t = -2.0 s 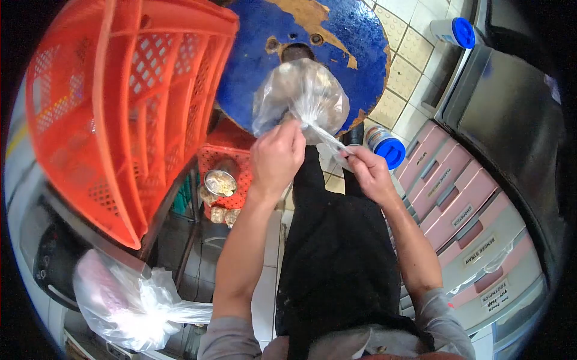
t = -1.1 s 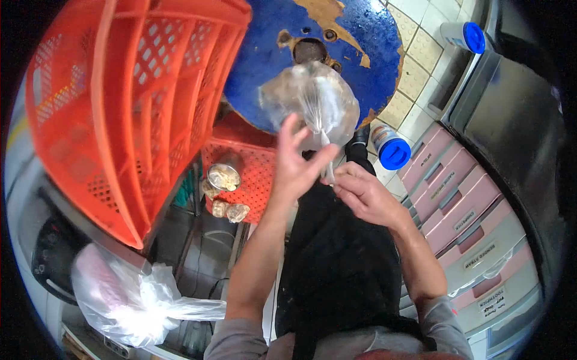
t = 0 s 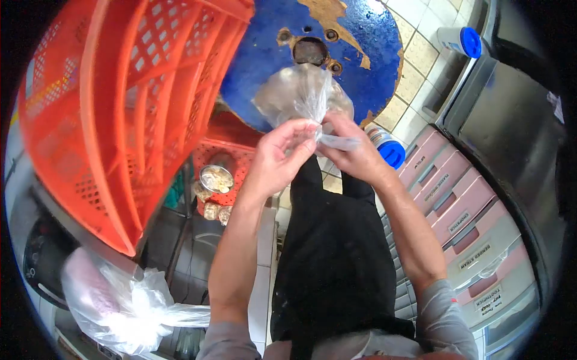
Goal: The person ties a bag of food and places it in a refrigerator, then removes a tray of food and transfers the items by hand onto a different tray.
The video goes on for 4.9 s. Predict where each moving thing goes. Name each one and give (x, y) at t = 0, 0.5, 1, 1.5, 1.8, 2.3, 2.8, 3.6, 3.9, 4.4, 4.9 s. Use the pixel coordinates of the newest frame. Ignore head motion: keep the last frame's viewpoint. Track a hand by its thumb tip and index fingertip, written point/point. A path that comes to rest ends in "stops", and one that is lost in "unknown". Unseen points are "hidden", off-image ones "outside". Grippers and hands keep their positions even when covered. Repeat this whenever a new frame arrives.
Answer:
clear plastic bag of food: (304, 99) (298, 106) (296, 113) (289, 120) (291, 122) (288, 110) (329, 94) (325, 87) (321, 85) (308, 80) (307, 83)
left hand: (312, 139)/(315, 129) (232, 134)/(236, 126) (265, 143)/(234, 113) (234, 153)/(235, 141) (239, 162)/(237, 149) (330, 164)/(322, 142) (301, 87)/(300, 80) (253, 94)/(270, 120) (348, 158)/(353, 166) (334, 176)/(318, 168) (352, 183)/(336, 178)
right hand: (323, 143)/(322, 121) (368, 124)/(366, 121) (350, 128)/(349, 117) (372, 142)/(368, 131) (335, 163)/(318, 165) (292, 160)/(287, 158) (338, 139)/(336, 140) (387, 165)/(395, 162) (346, 171)/(342, 164) (326, 143)/(333, 158) (330, 117)/(324, 123)

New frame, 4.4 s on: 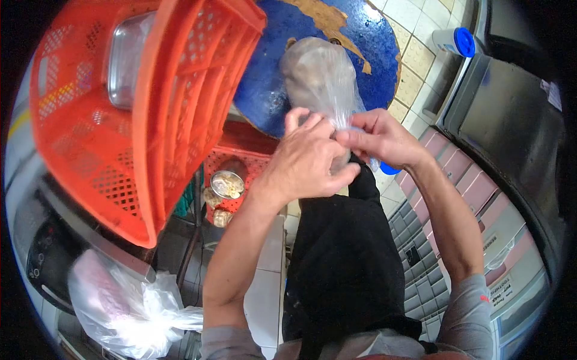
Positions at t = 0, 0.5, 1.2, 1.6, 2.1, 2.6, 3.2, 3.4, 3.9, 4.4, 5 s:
clear plastic bag of food: (320, 83) (318, 86) (322, 82) (324, 82) (330, 82) (331, 80) (351, 91) (333, 89) (349, 95) (359, 100) (346, 90)
left hand: (346, 166)/(331, 161) (362, 174)/(348, 170) (289, 118)/(285, 122) (285, 135)/(282, 144) (320, 139)/(322, 140) (378, 114)/(376, 102) (311, 80)/(308, 76) (285, 85)/(285, 73) (322, 110)/(320, 97) (322, 98)/(329, 88) (386, 83)/(374, 69)
right hand: (339, 136)/(345, 151) (340, 116)/(334, 121) (353, 120)/(348, 112) (353, 147)/(350, 141) (354, 134)/(339, 138) (314, 139)/(310, 129) (375, 148)/(363, 149) (373, 138)/(362, 140) (376, 143)/(367, 140) (370, 147)/(368, 151) (367, 128)/(364, 129)

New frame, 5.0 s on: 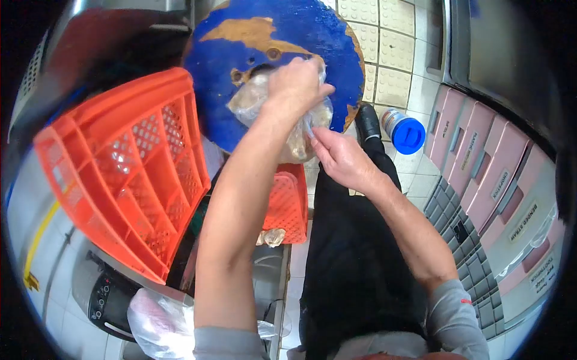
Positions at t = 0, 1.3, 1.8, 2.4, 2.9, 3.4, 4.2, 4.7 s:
clear plastic bag of food: (281, 108) (273, 103) (276, 100) (279, 108) (278, 108) (293, 114) (262, 114) (285, 107)
left hand: (327, 75)/(312, 65) (309, 155)/(310, 138) (313, 136)/(304, 128) (319, 149)/(317, 143) (305, 136)/(302, 125) (263, 115)/(260, 97) (225, 141)/(219, 145) (297, 152)/(298, 164)
right hand: (315, 141)/(316, 141) (309, 130)/(306, 140) (320, 120)/(325, 120) (318, 119)/(310, 121) (317, 131)/(311, 130) (342, 136)/(337, 134) (341, 162)/(337, 157) (310, 157)/(310, 164)

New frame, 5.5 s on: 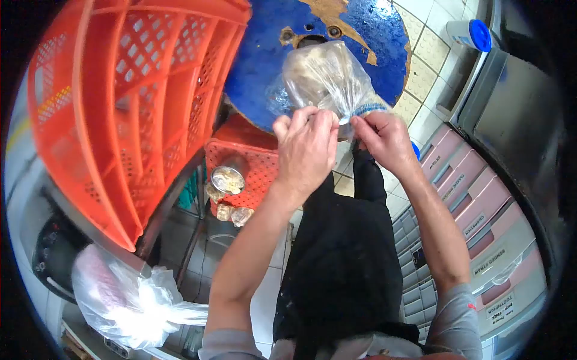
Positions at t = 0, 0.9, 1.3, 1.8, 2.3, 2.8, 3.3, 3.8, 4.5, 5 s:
clear plastic bag of food: (328, 83) (319, 93) (333, 88) (336, 84) (337, 81) (339, 79) (343, 78) (336, 79) (331, 77) (332, 77)
left hand: (339, 133)/(336, 128) (341, 127)/(335, 125) (322, 119)/(317, 120) (343, 112)/(346, 118) (350, 136)/(347, 133) (346, 132)/(350, 125) (361, 118)/(363, 117) (357, 124)/(359, 127) (350, 112)/(353, 110) (333, 107)/(332, 97)
right hand: (353, 124)/(358, 135) (354, 123)/(348, 129) (366, 128)/(366, 125) (355, 154)/(347, 138) (358, 128)/(351, 135) (359, 122)/(361, 136) (374, 111)/(372, 107) (364, 112)/(362, 107) (358, 99)/(359, 94) (360, 94)/(358, 91)

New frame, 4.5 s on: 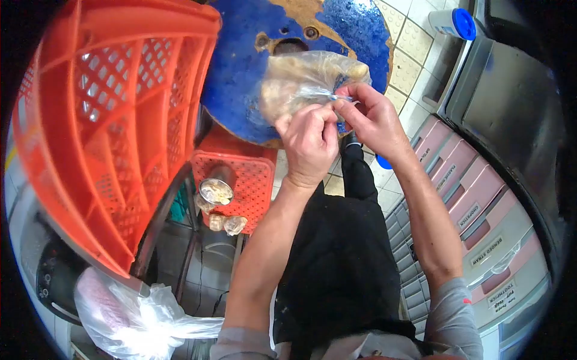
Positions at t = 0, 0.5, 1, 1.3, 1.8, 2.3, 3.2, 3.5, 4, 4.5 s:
clear plastic bag of food: (308, 84) (309, 83) (310, 79) (311, 79) (314, 79) (314, 83) (312, 94) (311, 101) (317, 91) (324, 92)
left hand: (330, 119)/(333, 117) (312, 116)/(310, 106) (327, 113)/(327, 100) (326, 116)/(324, 98) (328, 118)/(329, 107) (326, 124)/(325, 113) (312, 131)/(308, 136) (300, 131)/(305, 138) (326, 130)/(326, 131) (329, 149)/(332, 142)
right hand: (338, 105)/(339, 98) (340, 99)/(338, 95) (345, 100)/(346, 93) (339, 107)/(339, 99) (341, 118)/(336, 108) (346, 121)/(340, 114) (346, 131)/(344, 127) (351, 134)/(349, 129) (340, 143)/(336, 133) (338, 137)/(343, 154)

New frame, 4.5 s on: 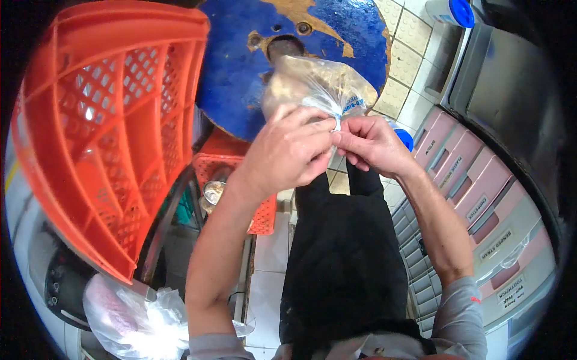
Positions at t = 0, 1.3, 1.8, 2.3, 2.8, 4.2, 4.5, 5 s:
clear plastic bag of food: (317, 88) (310, 87) (314, 87) (314, 87) (265, 222) (551, 206) hidden hidden
left hand: (325, 147)/(327, 140) (328, 126)/(323, 115) (310, 125)/(309, 121) (322, 120)/(309, 117) (257, 238)/(253, 231) unknown
right hand: (334, 134)/(341, 151) (342, 110)/(333, 107) (350, 118)/(346, 110) (390, 188)/(386, 176) (457, 267)/(449, 264) unknown

